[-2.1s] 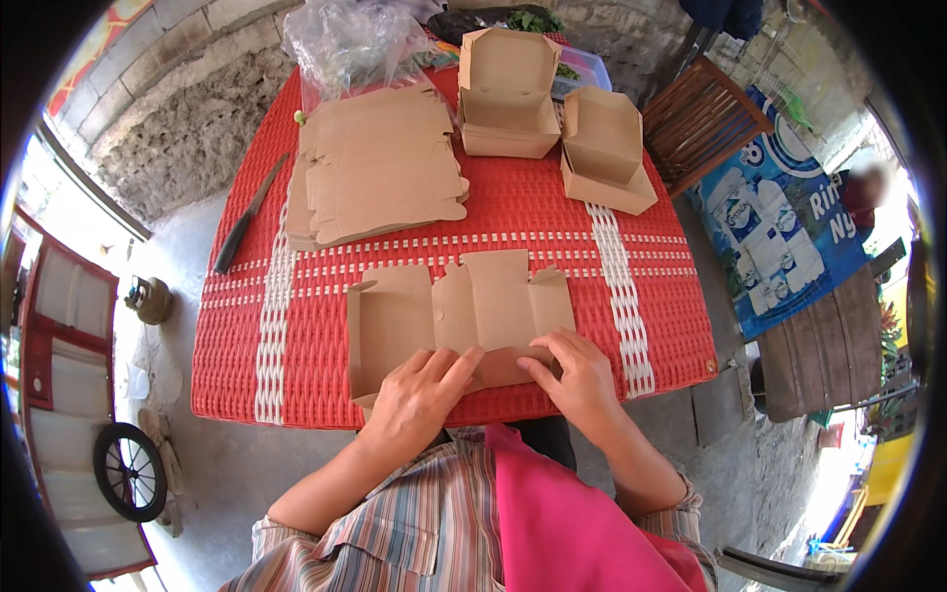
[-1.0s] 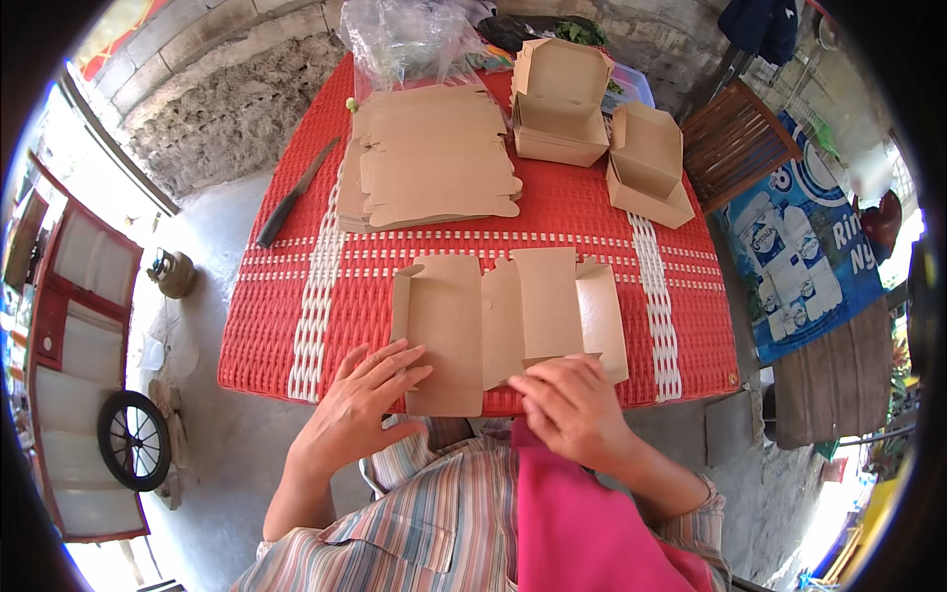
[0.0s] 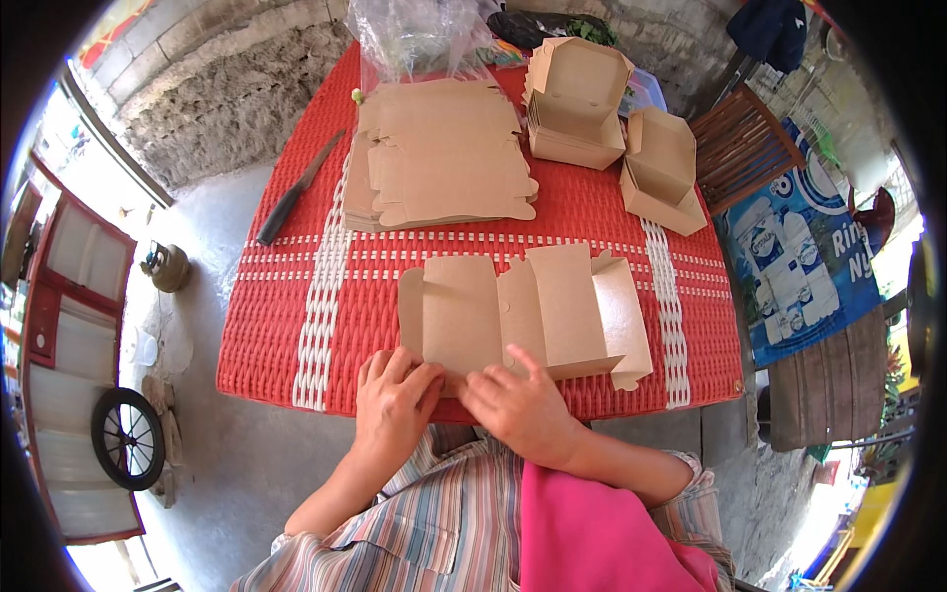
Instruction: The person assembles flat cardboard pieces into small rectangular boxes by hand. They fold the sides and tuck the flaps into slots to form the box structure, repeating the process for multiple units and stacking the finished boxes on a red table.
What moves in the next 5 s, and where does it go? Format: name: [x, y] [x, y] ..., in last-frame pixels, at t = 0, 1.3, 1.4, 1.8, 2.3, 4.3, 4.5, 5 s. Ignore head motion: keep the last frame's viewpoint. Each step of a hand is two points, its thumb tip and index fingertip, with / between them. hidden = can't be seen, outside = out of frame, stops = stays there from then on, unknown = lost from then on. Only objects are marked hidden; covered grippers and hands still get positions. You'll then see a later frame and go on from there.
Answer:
brown cardboard box blank: [518, 315] [538, 316] [541, 313] [579, 296] [657, 250] [492, 319] [493, 321] [454, 328]
left hand: [435, 384]/[437, 371] [397, 379]/[399, 352] [382, 382]/[395, 349] [427, 378]/[378, 274] [481, 366]/[472, 293] [521, 386]/[504, 361] [518, 391]/[501, 361] [471, 454]/[488, 387]
right hand: [483, 404]/[470, 384] [464, 399]/[453, 368] [472, 401]/[462, 382] [585, 401]/[574, 392] [722, 315]/[720, 311] [545, 424]/[537, 392] [554, 422]/[551, 394] [522, 433]/[515, 399]

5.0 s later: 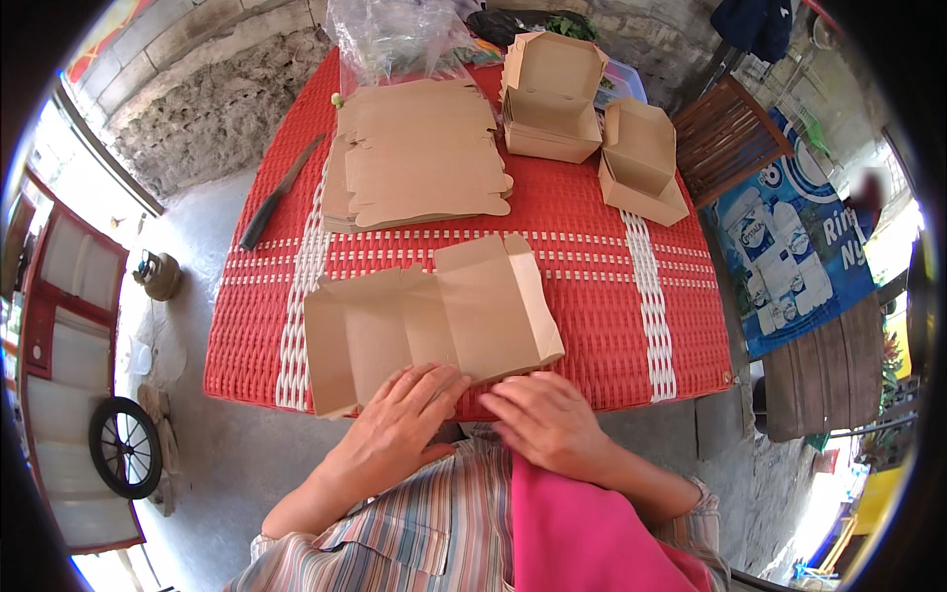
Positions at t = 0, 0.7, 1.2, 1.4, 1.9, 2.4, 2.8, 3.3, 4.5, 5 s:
brown cardboard box blank: [431, 326] [483, 327] [484, 318] [482, 319] [484, 322] [483, 320] [485, 319] [484, 319] [450, 175] [458, 181]
left hand: [451, 451]/[464, 384] [447, 429]/[454, 398] [444, 352]/[443, 326] [439, 391]/[447, 366] [430, 421]/[442, 378] [405, 418]/[413, 389] [402, 416]/[409, 392] [407, 407]/[409, 390] [458, 210]/[463, 215] [450, 237]/[458, 246]
right hand: [502, 430]/[493, 396] [494, 425]/[491, 399] [497, 384]/[479, 364] [501, 379]/[483, 358] [512, 413]/[494, 390] [514, 407]/[508, 389] [506, 400]/[510, 390] [515, 406]/[516, 395] [519, 222]/[510, 198] [483, 303]/[484, 287]

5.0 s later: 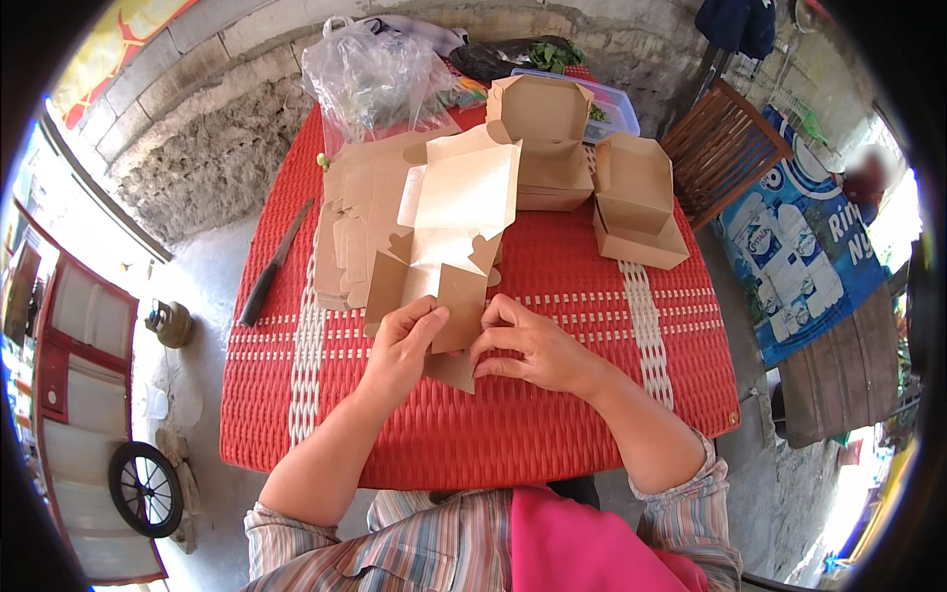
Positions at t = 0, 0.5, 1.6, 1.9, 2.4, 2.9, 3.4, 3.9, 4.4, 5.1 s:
brown cardboard box blank: [444, 255] [425, 246] [460, 230] [473, 236] [471, 250] [473, 254] [485, 250] [492, 251] stops
left hand: [441, 313]/[450, 320] [451, 320]/[459, 322] [483, 344]/[476, 316] [462, 343]/[456, 312] [460, 356]/[469, 328] [455, 356]/[474, 327] [450, 348]/[456, 328] stops
right hand: [477, 379]/[477, 362] [484, 343]/[504, 339] [487, 329]/[498, 276] [492, 321]/[505, 270] [545, 298]/[538, 254] [538, 293]/[525, 256] [533, 299]/[521, 272] [511, 318]/[528, 308] [513, 315]/[527, 300] [514, 313]/[526, 299]

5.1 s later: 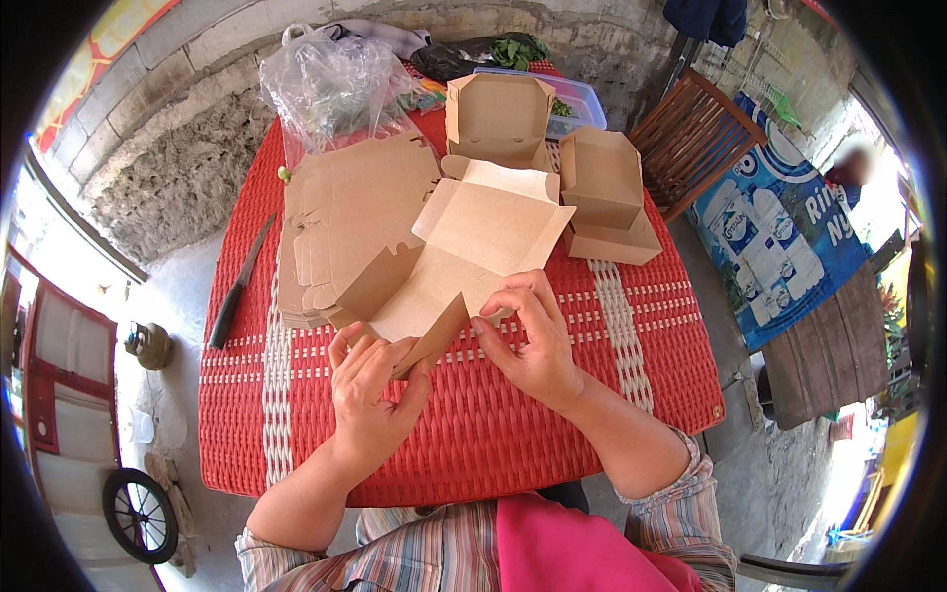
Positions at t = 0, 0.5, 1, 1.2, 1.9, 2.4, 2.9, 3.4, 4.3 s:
brown cardboard box blank: [451, 262] [451, 263] [452, 264] [447, 276] [405, 312] [410, 307] [407, 314] [374, 343] [477, 423]
left hand: [416, 363]/[417, 345] [418, 363]/[418, 346] [419, 366]/[417, 351] [427, 369]/[422, 355] [416, 359]/[422, 338] [408, 359]/[416, 343] [421, 373]/[420, 346] [426, 385]/[428, 361] [432, 390]/[445, 333]
right hand: [477, 323]/[487, 309] [478, 324]/[487, 309] [476, 325]/[485, 308] [483, 327]/[481, 310] [473, 361]/[453, 339] [470, 360]/[444, 335] [468, 339]/[453, 282] [463, 359]/[424, 308] [495, 337]/[460, 322]

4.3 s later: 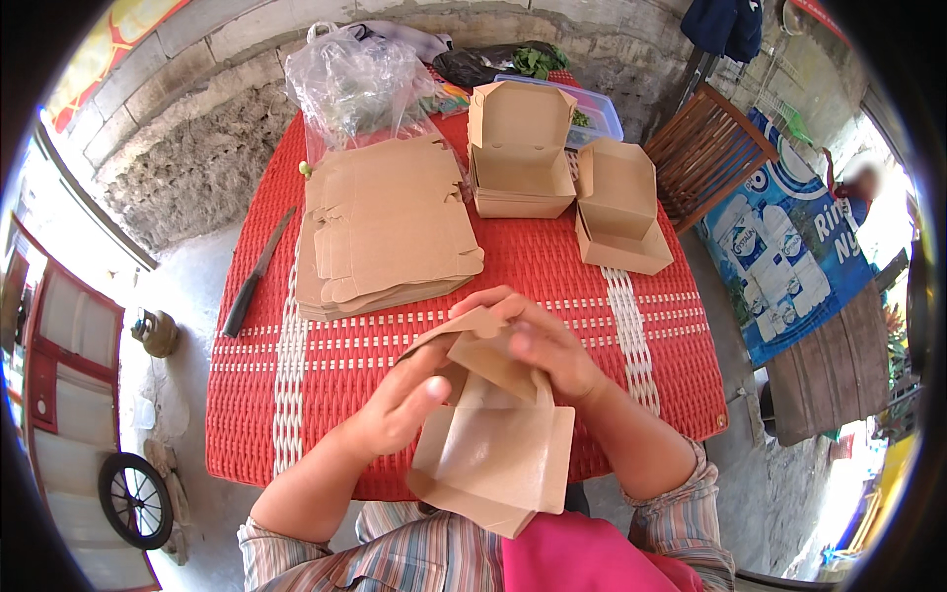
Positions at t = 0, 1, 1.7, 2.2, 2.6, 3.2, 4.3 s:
brown cardboard box blank: [493, 419] [423, 369] [415, 358] [414, 353] [419, 378] [413, 317] [420, 340]
left hand: [450, 384]/[464, 331] [430, 350]/[440, 324] [432, 357]/[432, 326] [433, 348]/[438, 321] [453, 366]/[454, 323] [447, 392]/[439, 354] [460, 407]/[446, 332]
right hand: [514, 335]/[481, 320] [466, 388]/[485, 377] [466, 363]/[478, 356] [475, 357]/[476, 341] [467, 362]/[477, 309] [470, 364]/[475, 312] [467, 393]/[439, 355]

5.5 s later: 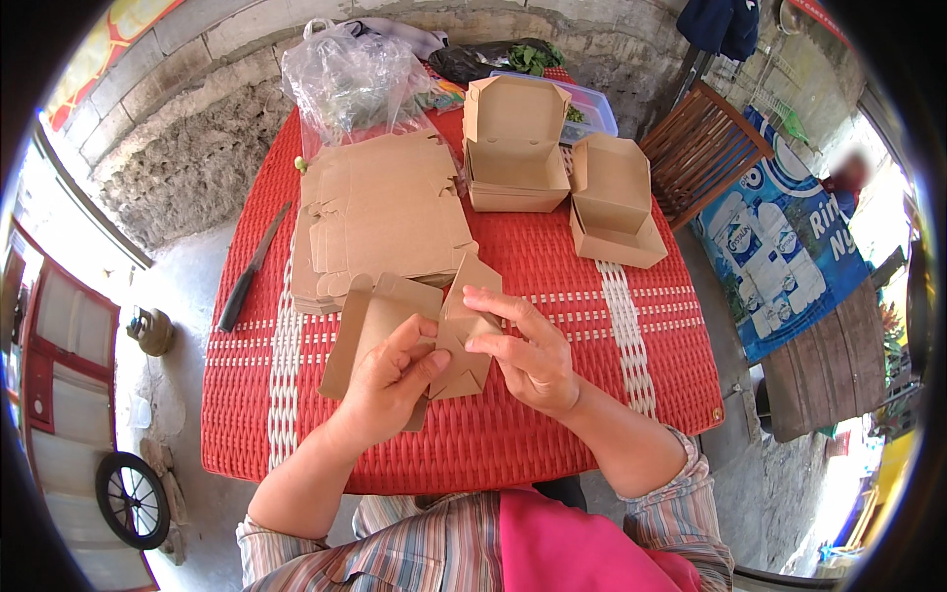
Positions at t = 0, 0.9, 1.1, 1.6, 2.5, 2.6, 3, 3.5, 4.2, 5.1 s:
brown cardboard box blank: [417, 337] [415, 337] [414, 330] [344, 264] [412, 285] [425, 285] [426, 277] [521, 319] [469, 275] [447, 325]
left hand: [443, 354]/[447, 340] [436, 354]/[432, 329] [437, 357]/[431, 330] [309, 323]/[301, 282] [423, 354]/[422, 289] [446, 363]/[439, 301] [385, 311]/[397, 282] [327, 292]/[344, 289] [417, 302]/[432, 270] [372, 286]/[393, 258]
right hand: [482, 345]/[475, 345] [472, 343]/[454, 299] [465, 342]/[444, 310] [448, 370]/[442, 303] [439, 362]/[431, 295] [449, 355]/[437, 291] [483, 332]/[465, 299] [509, 249]/[481, 235] [450, 299]/[441, 290] [502, 267]/[515, 205]

